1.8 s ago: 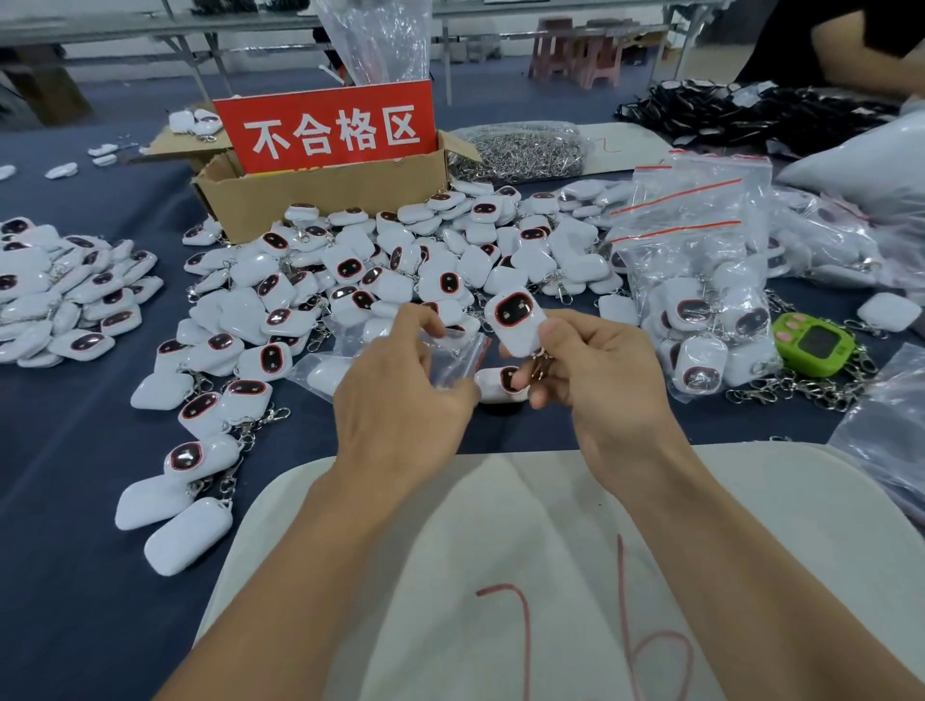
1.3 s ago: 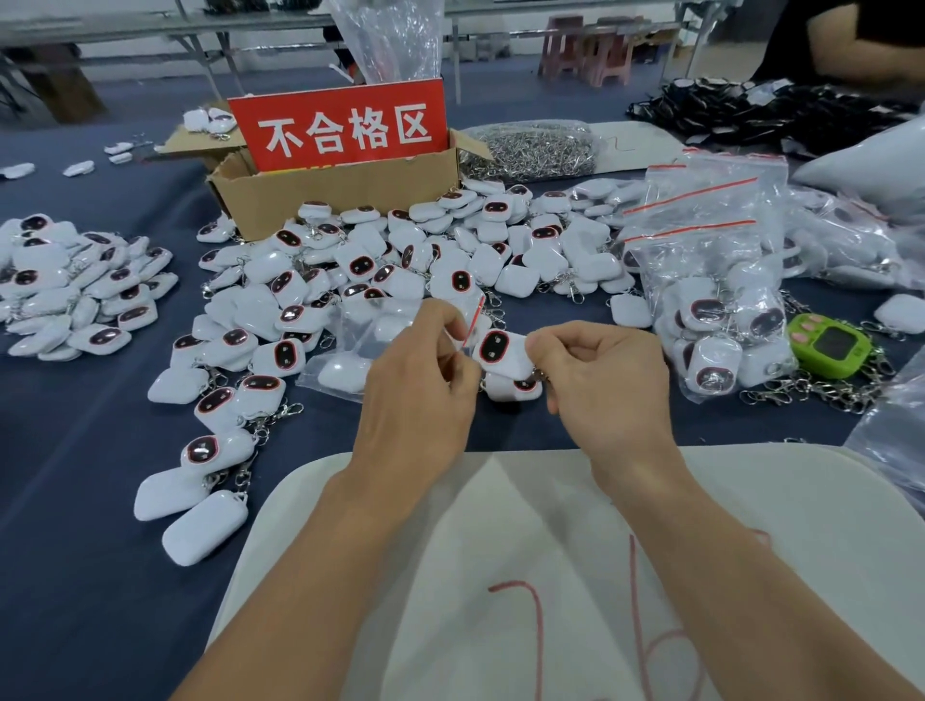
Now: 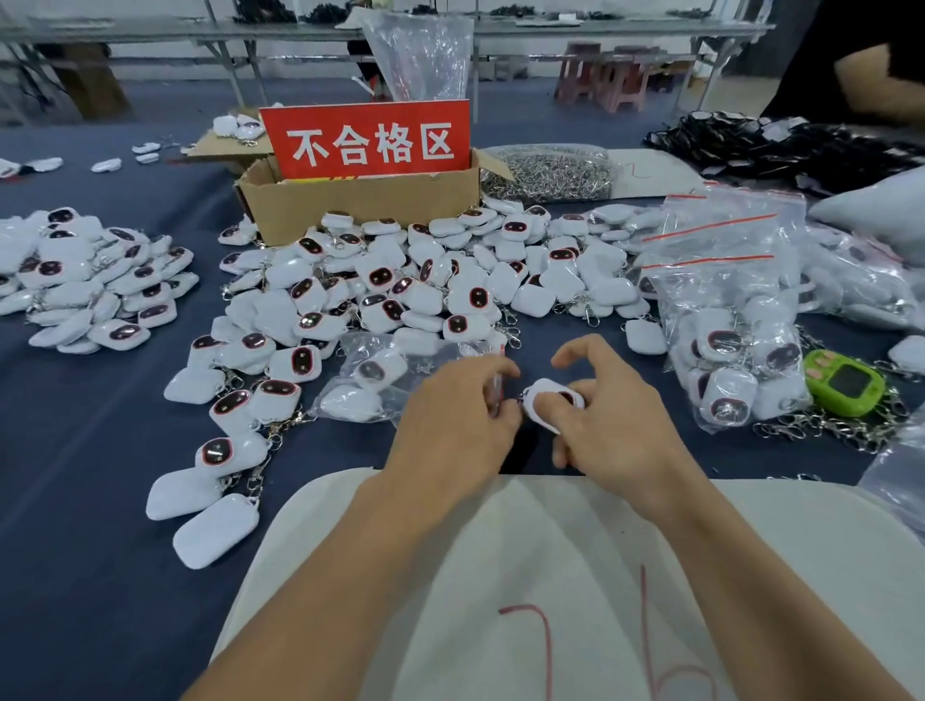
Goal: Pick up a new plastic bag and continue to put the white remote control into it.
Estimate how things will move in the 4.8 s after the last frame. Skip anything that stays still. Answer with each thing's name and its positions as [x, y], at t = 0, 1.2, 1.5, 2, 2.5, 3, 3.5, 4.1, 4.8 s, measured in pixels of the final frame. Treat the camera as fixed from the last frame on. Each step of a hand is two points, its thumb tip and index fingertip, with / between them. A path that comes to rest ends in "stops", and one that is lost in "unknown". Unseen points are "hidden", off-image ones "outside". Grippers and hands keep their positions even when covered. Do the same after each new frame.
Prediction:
clear zip bag with red seal: [397, 376] [385, 382] [379, 380] [387, 373] [382, 378] [388, 374] [405, 383] [375, 368] [360, 380]
white keychain remote: [552, 403] [530, 385] [531, 371] [544, 372] [539, 364] [545, 364] hidden hidden hidden
left hand: [512, 398]/[523, 371] [525, 367]/[542, 366] [523, 355]/[531, 357] [521, 372]/[522, 348] [539, 383]/[540, 328] [509, 370]/[486, 320] [502, 385]/[530, 315] [473, 334]/[478, 268] [454, 359]/[458, 370]
right hand: [541, 397]/[553, 370] [533, 393]/[524, 367] [525, 395]/[519, 385] [558, 377]/[539, 365] [552, 356]/[540, 341] [556, 368]/[556, 372] [512, 384]/[502, 418] [491, 361]/[489, 306] [565, 355]/[574, 356]

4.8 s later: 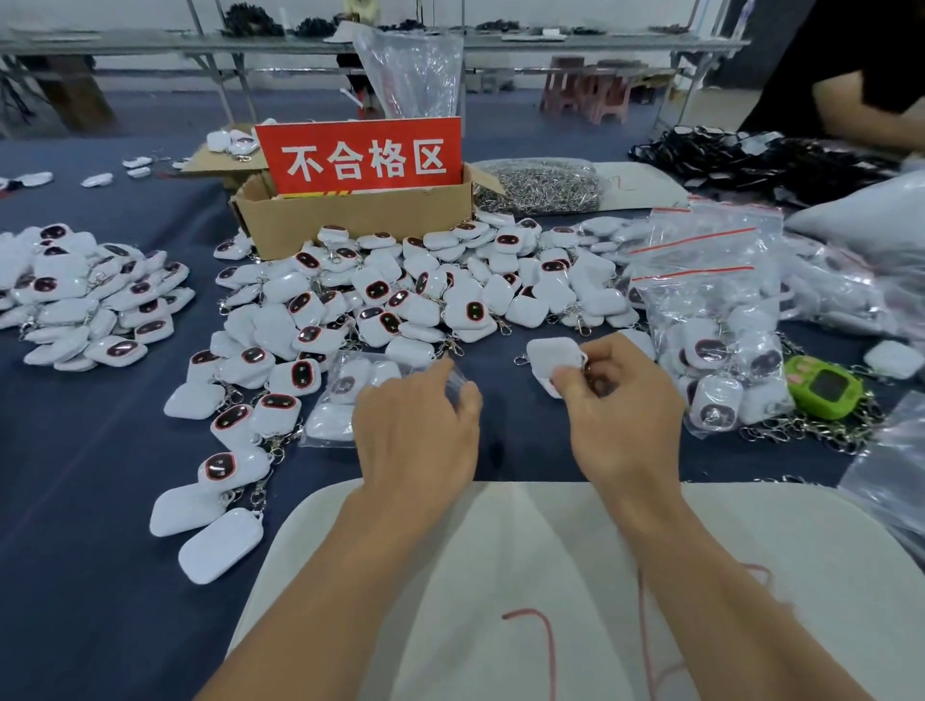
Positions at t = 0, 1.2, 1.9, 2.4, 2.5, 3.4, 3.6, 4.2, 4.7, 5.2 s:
clear zip bag with red seal: [361, 393] [381, 397] [380, 398] [367, 399] [370, 402] [372, 403] [371, 403] [374, 394] [369, 391] [384, 401]
white keychain remote: [555, 356] [525, 390] [523, 386] [532, 376] [531, 378] [527, 386] [514, 378] [515, 386] hidden hidden
left hand: [453, 370]/[457, 381] [507, 391]/[543, 353] [510, 386]/[527, 353] [504, 381]/[512, 369] [509, 392]/[521, 368] [542, 423]/[533, 350] [533, 398]/[519, 351] [473, 396]/[456, 323] [451, 400]/[483, 298] [481, 412]/[490, 353]
right hand: [560, 366]/[569, 366] [524, 395]/[533, 402] [512, 411]/[519, 391] [538, 381]/[535, 368] [539, 383]/[534, 369] [547, 361]/[536, 399] [540, 386]/[522, 358] [517, 387]/[541, 420] [475, 430]/[475, 423] [567, 377]/[561, 353]

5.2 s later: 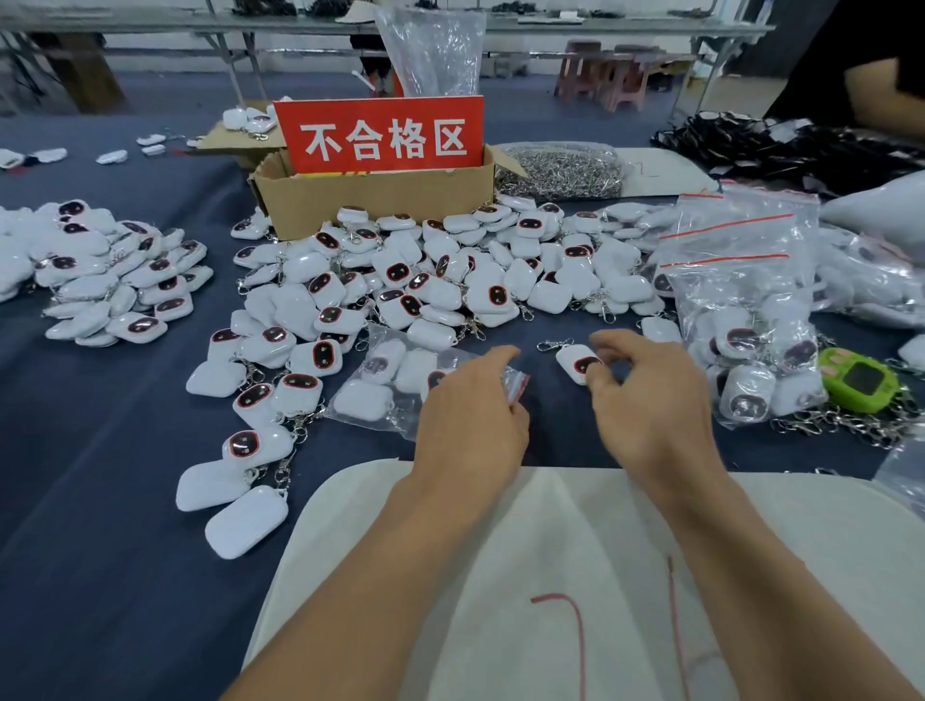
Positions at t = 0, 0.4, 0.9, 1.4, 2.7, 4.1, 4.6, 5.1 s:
white keychain remote: [580, 363] [554, 382] [548, 386] [553, 350] [549, 367] [543, 350] [562, 347] [529, 379]
left hand: [505, 396]/[515, 336] [530, 388]/[518, 391] [536, 396]/[533, 371] [520, 344]/[544, 333] [513, 348]/[541, 336] [525, 359]/[525, 321] [538, 357]/[521, 326] [497, 367]/[500, 291]
right hand: [594, 362]/[587, 338] [586, 395]/[576, 368] [548, 398]/[543, 369] [533, 363]/[511, 360] [530, 385]/[516, 389] [554, 338]/[536, 342] [574, 333]/[571, 352] [541, 372]/[539, 390]

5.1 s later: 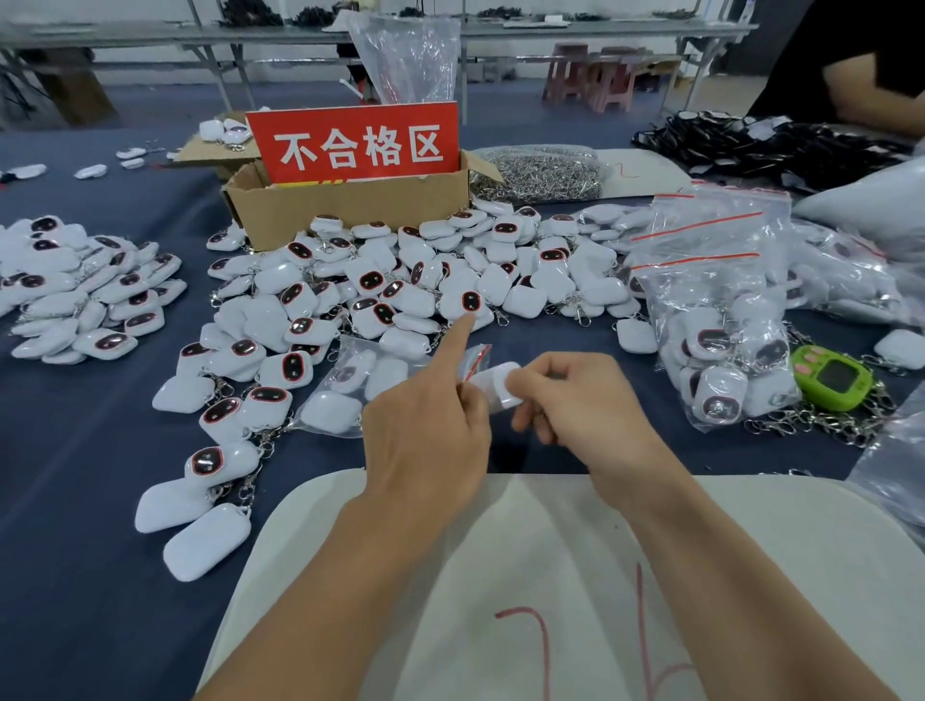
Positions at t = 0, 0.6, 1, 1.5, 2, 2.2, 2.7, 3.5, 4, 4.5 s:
clear zip bag with red seal: [376, 383] [381, 391] [439, 416] [398, 383] [427, 402] [384, 398] stops
white keychain remote: [497, 386] [490, 422] [485, 445] hidden hidden hidden hidden hidden hidden hidden
white keychain remote: [636, 335] [636, 335] [636, 335] [636, 335] [636, 335] [626, 331] [604, 321] [514, 378] [515, 373] [505, 374]
left hand: [464, 375]/[465, 298] [484, 380]/[517, 317] [342, 341]/[357, 296] [488, 380]/[456, 425] [473, 351]/[472, 409] [377, 352]/[400, 325] [451, 389]/[482, 386] [522, 374]/[520, 335] [489, 364]/[501, 336] [506, 361]/[517, 343]
right hand: [509, 379]/[508, 397] [498, 416]/[467, 435] [511, 419]/[492, 421] [503, 401]/[511, 419] [549, 373]/[511, 371] [599, 368]/[590, 307] [559, 367]/[562, 323] [535, 348]/[532, 311] [527, 370]/[506, 355] [518, 377]/[496, 355]

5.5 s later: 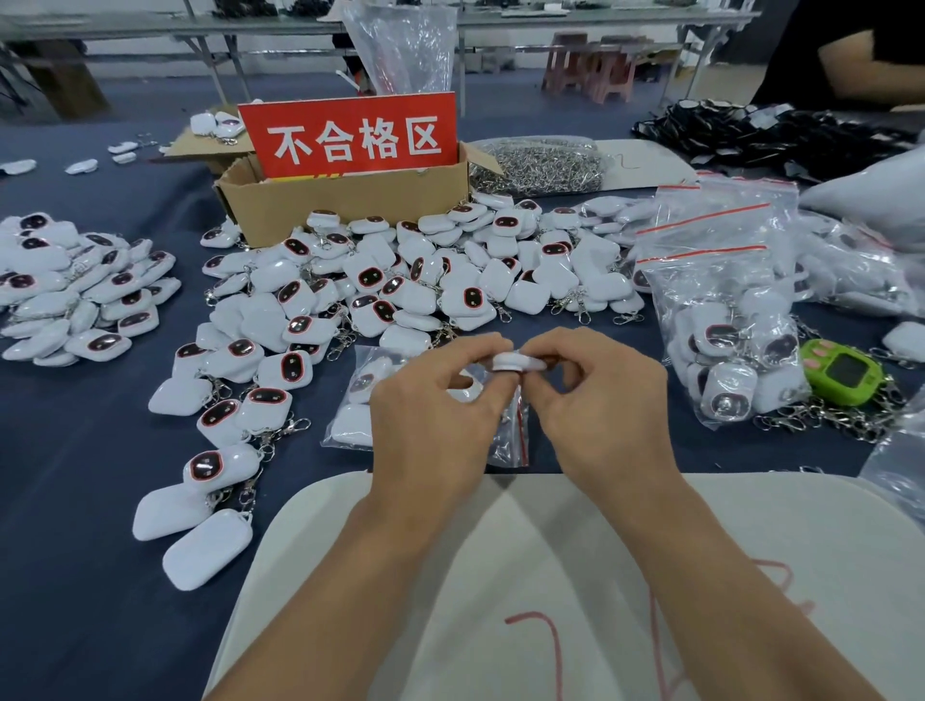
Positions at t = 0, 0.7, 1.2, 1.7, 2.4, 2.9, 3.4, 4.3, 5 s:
clear zip bag with red seal: [390, 400] [390, 400] [390, 400] [409, 390] [444, 424] [435, 428] stops
white keychain remote: [516, 361] [517, 366] [516, 360] [516, 384] hidden hidden hidden hidden hidden
white keychain remote: hidden hidden hidden hidden hidden hidden hidden [579, 360] [537, 360]
left hand: [511, 368]/[513, 338] [505, 370]/[511, 339] [500, 354]/[498, 348] [503, 383]/[479, 419] [304, 312]/[364, 344] [385, 379]/[410, 359] [368, 351]/[385, 336] [419, 377]/[447, 363] [509, 360]/[523, 322]
right hand: [525, 373]/[517, 363] [531, 343]/[526, 352] [528, 366]/[533, 372] [511, 384]/[515, 399] [518, 409]/[543, 423] [566, 350]/[542, 308] [521, 325]/[518, 301] [609, 347]/[578, 369] [534, 363]/[521, 330]

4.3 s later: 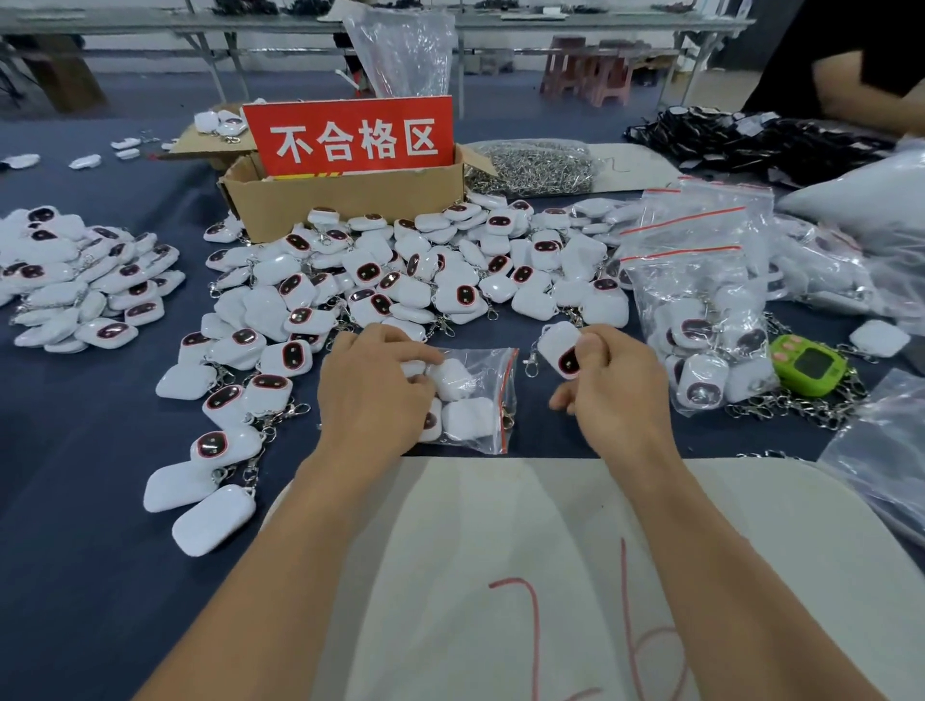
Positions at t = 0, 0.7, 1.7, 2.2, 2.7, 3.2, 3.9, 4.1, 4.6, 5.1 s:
clear zip bag with red seal: [448, 400] [448, 400] [448, 400] [448, 400] [448, 400] [448, 400] [448, 400] [448, 400] [414, 376] [378, 375]
white keychain remote: [564, 350] [522, 348] [513, 344] [519, 343] [514, 341] [514, 335] [552, 337] [535, 351] [527, 355] hidden
left hand: [414, 366]/[440, 352] [497, 347]/[510, 312] [507, 334]/[516, 328] [507, 354]/[509, 308] [485, 363]/[500, 297] [493, 331]/[508, 359] [326, 306]/[365, 332] [397, 316]/[422, 352] [520, 396]/[482, 414] [473, 361]/[472, 389]
right hand: [592, 338]/[563, 359] [519, 350]/[507, 319] [504, 356]/[497, 328] [523, 354]/[511, 334] [522, 334]/[518, 317] [520, 343]/[513, 348] [558, 336]/[561, 333] [542, 359]/[543, 342] [544, 357]/[542, 346] [492, 393]/[481, 407]

